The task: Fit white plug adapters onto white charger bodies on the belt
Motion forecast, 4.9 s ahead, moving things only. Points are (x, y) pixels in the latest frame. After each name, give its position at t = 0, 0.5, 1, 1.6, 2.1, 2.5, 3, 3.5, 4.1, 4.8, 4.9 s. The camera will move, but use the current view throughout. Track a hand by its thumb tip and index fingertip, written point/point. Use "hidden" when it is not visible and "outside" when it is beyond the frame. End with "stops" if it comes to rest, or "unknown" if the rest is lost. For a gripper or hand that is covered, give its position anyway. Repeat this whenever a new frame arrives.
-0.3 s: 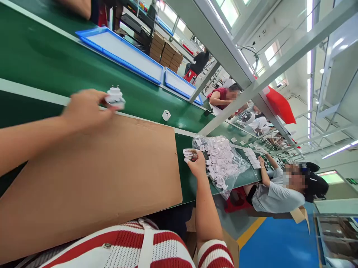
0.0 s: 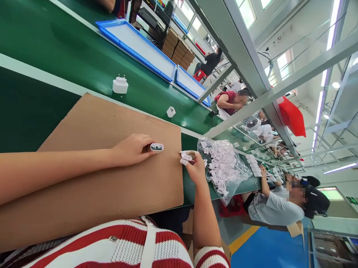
white charger body: (157, 147) (145, 144) (140, 143) (134, 143) (139, 142) (148, 141) (143, 97) (72, 64) stops
white charger body: (171, 112) (171, 112) (171, 112) (171, 112) (171, 112) (171, 112) (154, 106) (128, 96) (153, 145) (147, 143) (147, 144)
white plug adapter: (185, 157) (154, 147) (141, 137) (138, 140) (143, 140) (150, 138) (145, 91) (70, 55) stops
white plug adapter: hidden hidden hidden hidden hidden hidden (186, 152) (183, 153) (152, 143) (137, 135) (138, 137)
left hand: (157, 151)/(155, 147) (155, 153)/(156, 150) (154, 153)/(154, 151) (153, 152)/(149, 154) (154, 152)/(149, 154) (154, 143)/(155, 141) (150, 95)/(137, 77) (138, 105)/(131, 98) (157, 150)/(154, 149) (156, 150)/(149, 150) (156, 150)/(149, 149)
right hand: (181, 160)/(186, 152) (165, 152)/(171, 147) (160, 147)/(160, 142) (166, 152)/(153, 146) (166, 152)/(156, 150) (168, 148)/(171, 136) (180, 149)/(187, 145) (176, 147)/(178, 142) (166, 148)/(162, 143) (164, 145)/(158, 145) (164, 145)/(158, 147)

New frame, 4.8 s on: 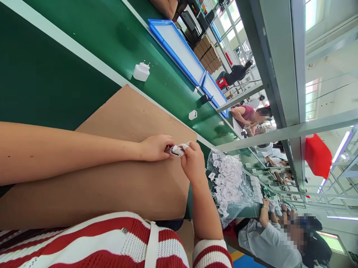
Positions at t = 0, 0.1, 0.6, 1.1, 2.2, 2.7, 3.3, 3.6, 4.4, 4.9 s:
white charger body: (173, 150) (172, 151) (179, 153) (181, 105) (150, 78) (150, 78) (150, 78) (150, 78) hidden hidden
white charger body: (192, 115) (192, 115) (192, 115) (192, 115) (186, 157) (180, 155) (178, 154) (180, 155) (171, 101) (161, 95)
white plug adapter: (177, 150) (177, 150) (182, 152) (183, 102) (151, 70) (151, 70) (151, 70) (151, 70) hidden hidden
white plug adapter: hidden hidden hidden hidden (188, 157) (182, 154) (182, 153) (183, 154) (172, 98) (164, 91)
clear bag of white plug adapters: (229, 182) (229, 182) (229, 182) (229, 182) (229, 182) (229, 182) (229, 182) (229, 182) (229, 182) (234, 176)
left hand: (174, 156)/(167, 153) (174, 155)/(168, 153) (176, 156)/(168, 154) (171, 105)/(167, 95) (182, 161)/(182, 155) (179, 159)/(174, 157) (179, 160)/(173, 158) (178, 162)/(173, 158) (183, 111)/(175, 96) unknown
right hand: (183, 152)/(177, 150) (182, 152)/(176, 152) (179, 153)/(174, 152) (213, 180)/(215, 175) (194, 162)/(195, 155) (190, 159)/(183, 150) (188, 158)/(180, 153) (187, 158)/(182, 151) (231, 206)/(231, 205) (260, 189)/(259, 188)

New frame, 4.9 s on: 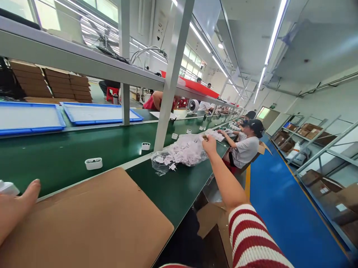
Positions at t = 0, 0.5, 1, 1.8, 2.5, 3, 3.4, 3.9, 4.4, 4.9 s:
white charger body: (94, 163) (94, 163) (45, 178) (77, 232) (39, 254) outside outside outside hidden hidden
white charger body: (145, 147) (145, 147) (145, 147) (145, 147) (145, 147) (145, 147) (145, 147) (145, 147) (124, 175) (90, 217)
white plug adapter: hidden hidden (151, 183) (93, 224) (15, 265) outside (15, 264) outside outside outside
white plug adapter: hidden hidden hidden hidden hidden hidden hidden hidden (142, 187) (137, 197)
clear bag of white plug adapters: (183, 152) (182, 158) (186, 160) stops
right hand: (200, 140)/(200, 140) (196, 165)/(195, 160) (164, 181)/(164, 178) (127, 212)/(123, 201) (116, 211)/(103, 214) (111, 214)/(90, 222) (112, 214)/(98, 223) (151, 182)/(152, 172) (143, 185)/(149, 176) (140, 187)/(142, 186)

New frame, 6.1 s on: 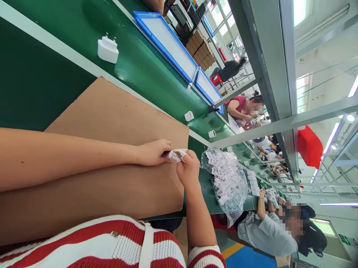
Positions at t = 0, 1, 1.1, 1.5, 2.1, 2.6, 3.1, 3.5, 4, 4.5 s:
white charger body: (171, 155) (177, 156) (178, 157) (162, 101) (128, 66) stops
white charger body: (189, 116) (189, 116) (189, 116) (189, 116) (167, 99) (171, 159) stops
white plug adapter: (175, 155) (179, 155) (179, 155) (166, 96) (130, 57) stops
white plug adapter: hidden hidden hidden hidden (209, 174) (185, 176) (181, 164) (171, 157) (172, 156) (174, 158)
left hand: (172, 159)/(166, 160) (174, 160)/(167, 161) (175, 162)/(169, 161) (161, 106)/(157, 99) (166, 103)/(170, 96) (172, 163)/(173, 157) (170, 164)/(167, 161) (169, 164)/(164, 162) (168, 164)/(162, 162) (171, 164)/(163, 162)
right hand: (180, 159)/(173, 153) (178, 160)/(173, 157) (176, 160)/(173, 153) (214, 176)/(215, 170) (209, 175)/(209, 173) (179, 175)/(181, 167) (178, 164)/(181, 158) (176, 162)/(170, 156) (176, 161)/(170, 155) (172, 162)/(169, 153)

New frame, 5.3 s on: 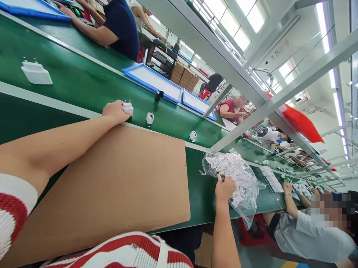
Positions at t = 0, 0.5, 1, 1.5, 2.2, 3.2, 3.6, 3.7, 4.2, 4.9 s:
white charger body: (128, 110) (122, 115) (122, 115) (122, 115) (122, 115) hidden hidden hidden hidden hidden
white charger body: (150, 118) (156, 120) (169, 171) (167, 172) (167, 171) (139, 113) (131, 113) stops
white charger body: (193, 136) (193, 136) (193, 136) (193, 136) (193, 136) (193, 136) (158, 121) (167, 131) (164, 156) (167, 163)
white plug adapter: (128, 105) (122, 110) (122, 110) hidden hidden hidden hidden hidden hidden hidden
white plug adapter: (222, 177) (185, 180) (185, 181) (171, 170) (171, 169) (139, 109) (131, 107) stops
white plug adapter: hidden hidden hidden hidden hidden hidden (196, 176) (187, 177) (156, 183) (175, 167)
left hand: (141, 105)/(121, 112) (159, 124)/(158, 118) (170, 177)/(173, 168) (169, 176)/(165, 176) (169, 174)/(164, 177) (154, 119)/(148, 117) (164, 125)/(156, 118) (167, 133)/(166, 127) (165, 159)/(170, 154) (168, 169)/(168, 166)
right hand: (221, 178)/(220, 178) (182, 186)/(183, 175) (179, 185)/(186, 176) (176, 173)/(171, 171) (175, 173)/(171, 175) (221, 179)/(219, 176) (197, 175)/(197, 173) (193, 177)/(193, 172) (165, 184)/(166, 171) (176, 169)/(173, 164)

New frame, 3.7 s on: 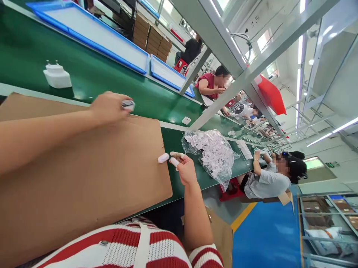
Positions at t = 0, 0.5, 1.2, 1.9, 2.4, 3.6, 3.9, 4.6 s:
white charger body: (128, 105) (129, 137) (135, 146) (134, 147) (106, 92) (56, 76) stops
white charger body: (186, 120) (186, 120) (186, 120) (186, 120) (186, 120) (145, 146) (150, 148) (149, 149)
white plug adapter: (163, 158) (126, 169) (147, 149) (143, 145) (107, 87) (52, 66) stops
white plug adapter: hidden hidden hidden hidden hidden (165, 154) (152, 142) (146, 144)
left hand: (132, 109)/(130, 102) (134, 141)/(140, 135) (138, 152)/(139, 149) (140, 152)/(135, 153) (115, 94)/(104, 91) (150, 151)/(147, 147) (145, 151)/(143, 151) (144, 152)/(139, 152)
right hand: (170, 157)/(171, 152) (138, 168)/(137, 155) (147, 151)/(143, 146) (144, 149)/(135, 141) (198, 154)/(198, 149) (163, 152)/(163, 149) (148, 140)/(148, 139) (155, 148)/(144, 147)

